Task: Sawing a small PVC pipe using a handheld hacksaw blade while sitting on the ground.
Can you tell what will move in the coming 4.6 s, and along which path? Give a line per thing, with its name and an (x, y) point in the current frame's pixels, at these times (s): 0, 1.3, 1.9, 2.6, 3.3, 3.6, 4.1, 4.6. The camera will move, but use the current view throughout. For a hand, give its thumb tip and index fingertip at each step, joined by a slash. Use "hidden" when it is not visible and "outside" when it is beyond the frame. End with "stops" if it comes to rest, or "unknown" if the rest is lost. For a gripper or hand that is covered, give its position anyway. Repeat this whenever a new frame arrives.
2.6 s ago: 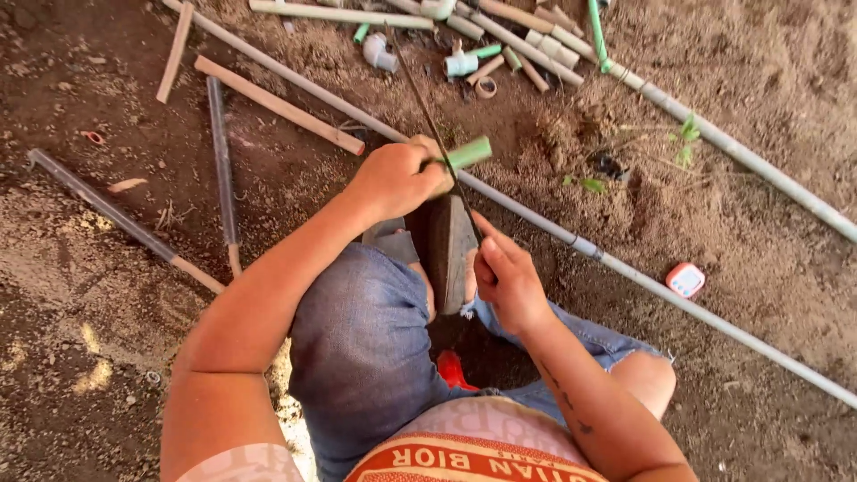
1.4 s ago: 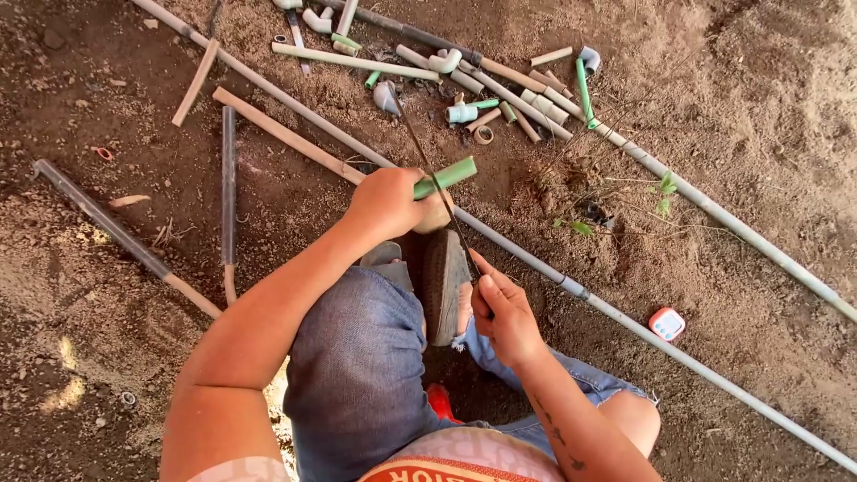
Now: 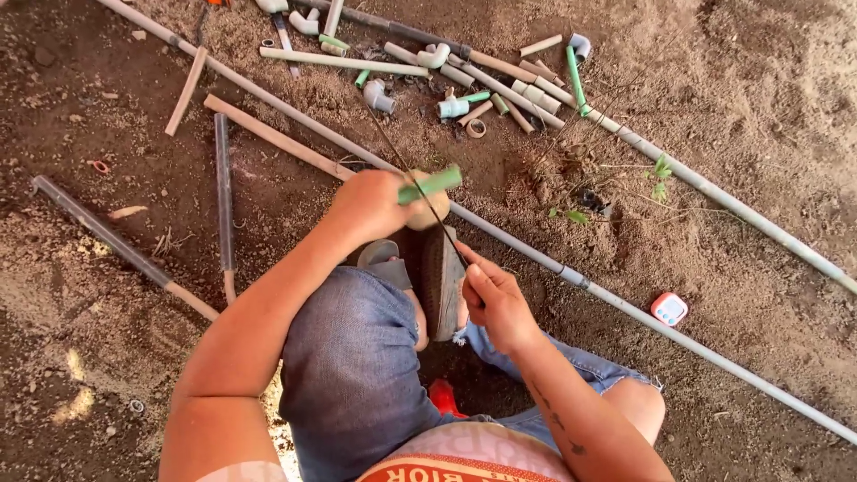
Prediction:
short green PVC pipe: (426, 186) (444, 188) (419, 174) (423, 181) (436, 191) (447, 195) (436, 185) (437, 188)
hacksaw blade: (419, 190) (423, 161) (419, 189) (425, 203) (422, 180) (424, 164) (425, 182) (433, 201)
left hand: (414, 208)/(401, 205) (436, 213)/(417, 200) (414, 195)/(407, 196) (412, 200)/(402, 194) (418, 212)/(407, 204) (432, 216)/(419, 213) (416, 205)/(405, 203) (414, 205)/(406, 204)
right hand: (476, 267)/(459, 242) (479, 254)/(465, 227) (473, 267)/(460, 242) (472, 286)/(459, 259) (472, 281)/(459, 251) (477, 268)/(464, 238) (477, 289)/(466, 260) (484, 302)/(472, 275)

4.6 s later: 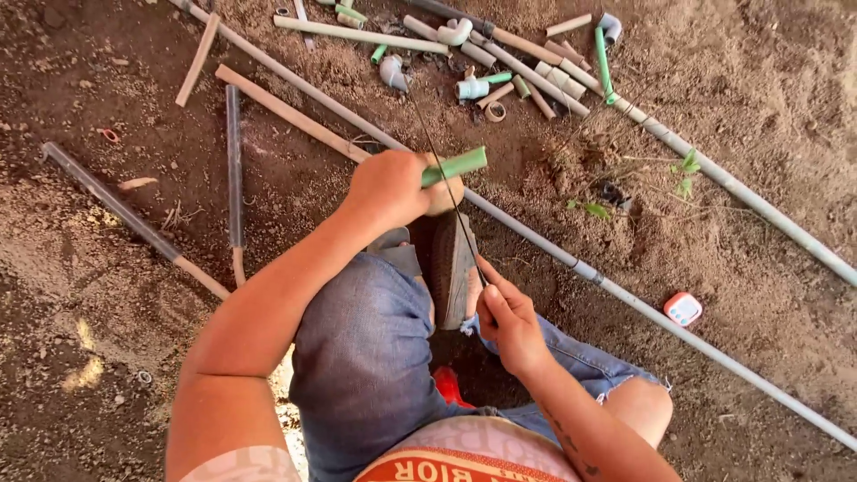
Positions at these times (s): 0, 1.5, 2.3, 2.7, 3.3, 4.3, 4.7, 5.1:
short green PVC pipe: (450, 167) (461, 176) (457, 177) (449, 192) (431, 166) (451, 176) (451, 178) (456, 167)
hacksaw blade: (445, 181) (453, 181) (451, 189) (446, 206) (442, 212) (449, 192) (452, 204) (444, 161)
left hand: (426, 184)/(417, 182) (450, 198)/(428, 193) (448, 199)/(428, 190) (437, 213)/(413, 203) (422, 187)/(405, 186) (432, 197)/(416, 191) (433, 196)/(417, 191) (438, 188)/(425, 183)
right hand: (491, 288)/(479, 259) (485, 259)/(475, 230) (481, 253)/(471, 224) (475, 265)/(463, 236) (477, 278)/(466, 251) (479, 250)/(468, 223) (483, 259)/(471, 231) (490, 252)/(478, 224)

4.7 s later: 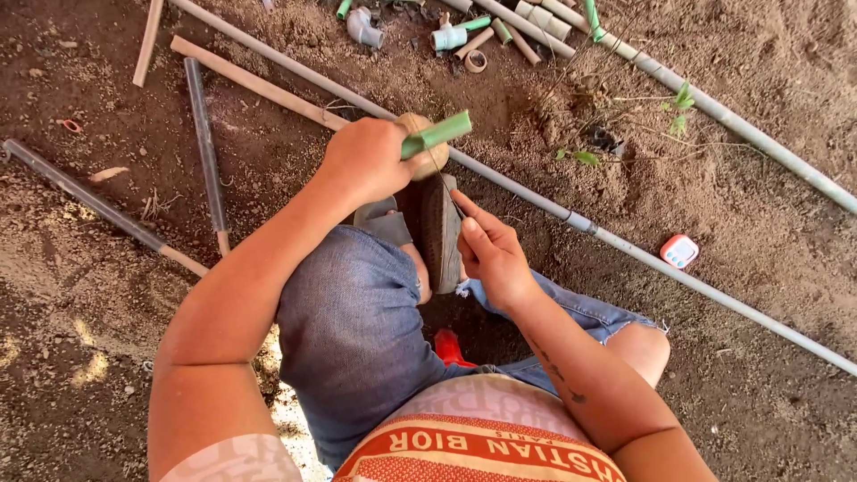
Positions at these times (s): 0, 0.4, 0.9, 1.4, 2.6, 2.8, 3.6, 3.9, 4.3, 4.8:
short green PVC pipe: (433, 137) (437, 123) (431, 118) (424, 106) (448, 140) (436, 121) (425, 113) (432, 115) (436, 109) (449, 81)
hacksaw blade: (435, 165) (423, 117) (424, 128) (451, 120) (437, 126) (435, 135) (418, 123) (417, 111) (431, 123) (449, 109)
left hand: (414, 158)/(397, 153) (419, 149)/(405, 144) (407, 145)/(397, 144) (404, 134)/(388, 133) (427, 161)/(415, 155) (417, 151)/(404, 141) (402, 142)/(391, 138) (412, 144)/(392, 140) (417, 138)/(403, 133) (430, 115)/(424, 112)
right hand: (472, 222)/(457, 192) (479, 214)/(464, 184) (483, 237)/(466, 208) (500, 239)/(486, 204) (494, 233)/(485, 200) (492, 247)/(480, 215) (481, 235)/(471, 202) (478, 225)/(471, 191) (482, 223)/(475, 191) (504, 222)/(493, 193)

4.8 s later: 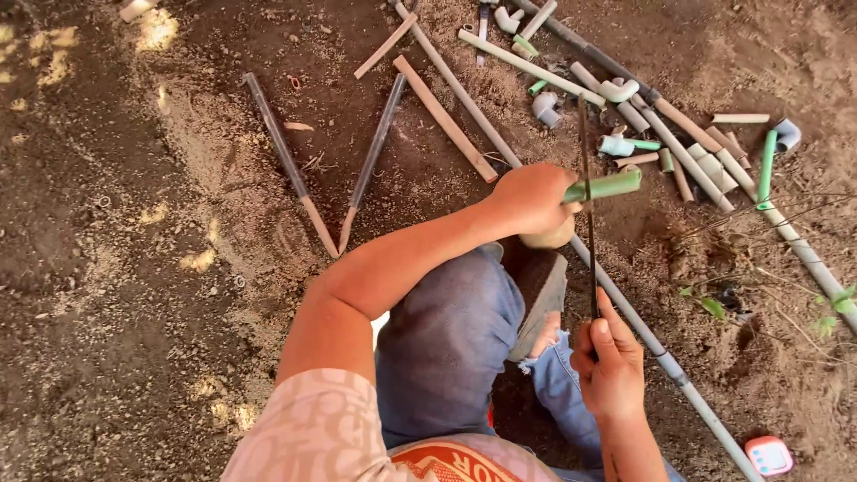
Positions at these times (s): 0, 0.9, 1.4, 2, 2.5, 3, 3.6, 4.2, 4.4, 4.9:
short green PVC pipe: (599, 187) (571, 225) (570, 242) (553, 228) (553, 225) (545, 198) (554, 235) (545, 219) (559, 241) (547, 212)
hacksaw blade: (589, 209) (559, 216) (561, 212) (545, 205) (548, 204) (538, 213) (547, 211) (541, 219) (553, 203) (539, 217)
left hand: (569, 207)/(564, 202) (538, 237)/(528, 225) (549, 252)/(539, 233) (531, 241)/(510, 229) (534, 238)/(514, 226) (534, 212)/(512, 216) (532, 247)/(516, 233) (528, 235)/(517, 219) (552, 254)/(532, 244) (530, 230)/(517, 225)
right hand: (600, 323)/(598, 293) (578, 321)/(578, 293) (566, 313)/(566, 286) (556, 308)/(555, 280) (558, 305)/(558, 275) (554, 320)/(551, 291) (559, 309)/(558, 281) (558, 322)/(554, 294) (560, 309)/(560, 280) (554, 318)/(547, 289)

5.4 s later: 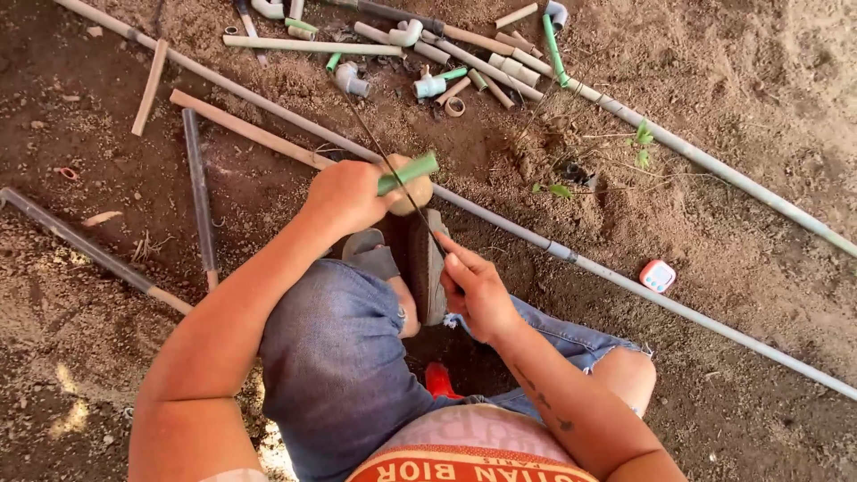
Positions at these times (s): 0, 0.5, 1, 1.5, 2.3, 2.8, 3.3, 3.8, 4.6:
short green PVC pipe: (404, 175) (412, 180) (387, 151) (416, 184) (427, 182) (428, 187) (410, 174) stops
hacksaw blade: (395, 174) (401, 177) (417, 215) (423, 206) (412, 173) (415, 176) (404, 179) (410, 186) (409, 178)
left hand: (394, 199)/(369, 197) (397, 203)/(375, 204) (382, 176)/(365, 178) (401, 204)/(380, 201) (411, 209)/(392, 205) (423, 209)/(399, 206) (395, 198)/(379, 197) (398, 197)/(380, 192) (404, 195)/(381, 193)
right hand: (452, 256)/(441, 231) (449, 258)/(439, 232) (447, 264)/(434, 238) (452, 251)/(440, 225) (466, 258)/(456, 230) (464, 260)/(453, 233) (461, 276)/(450, 248) (465, 281)/(454, 253) (464, 268)/(453, 241)

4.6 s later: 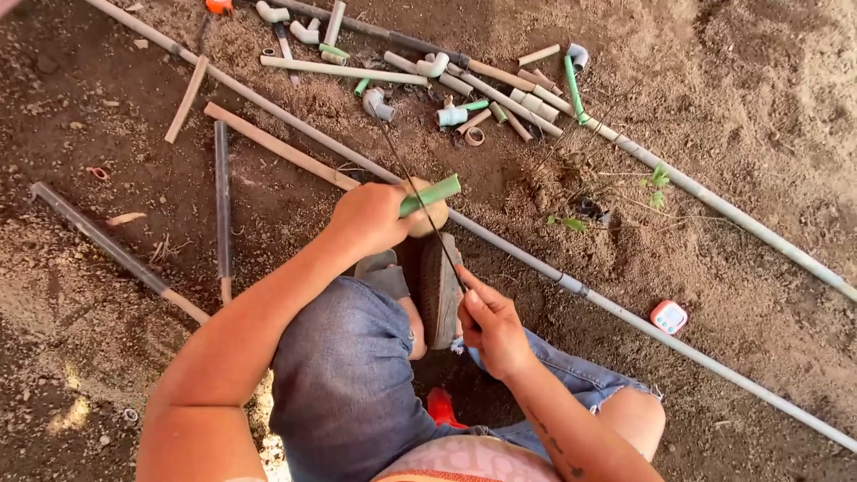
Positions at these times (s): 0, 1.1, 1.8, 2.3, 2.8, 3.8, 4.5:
short green PVC pipe: (427, 197) (430, 206) (440, 204) (436, 197) (450, 223) (431, 187) (429, 197)
hacksaw blade: (423, 204) (423, 206) (433, 200) (433, 206) (429, 189) (438, 221) (440, 241)
left hand: (418, 219)/(395, 217) (416, 227)/(402, 222) (424, 227)/(413, 222) (414, 221)/(404, 216) (440, 239)/(423, 231) (423, 208)/(407, 208) (419, 219)/(399, 217)

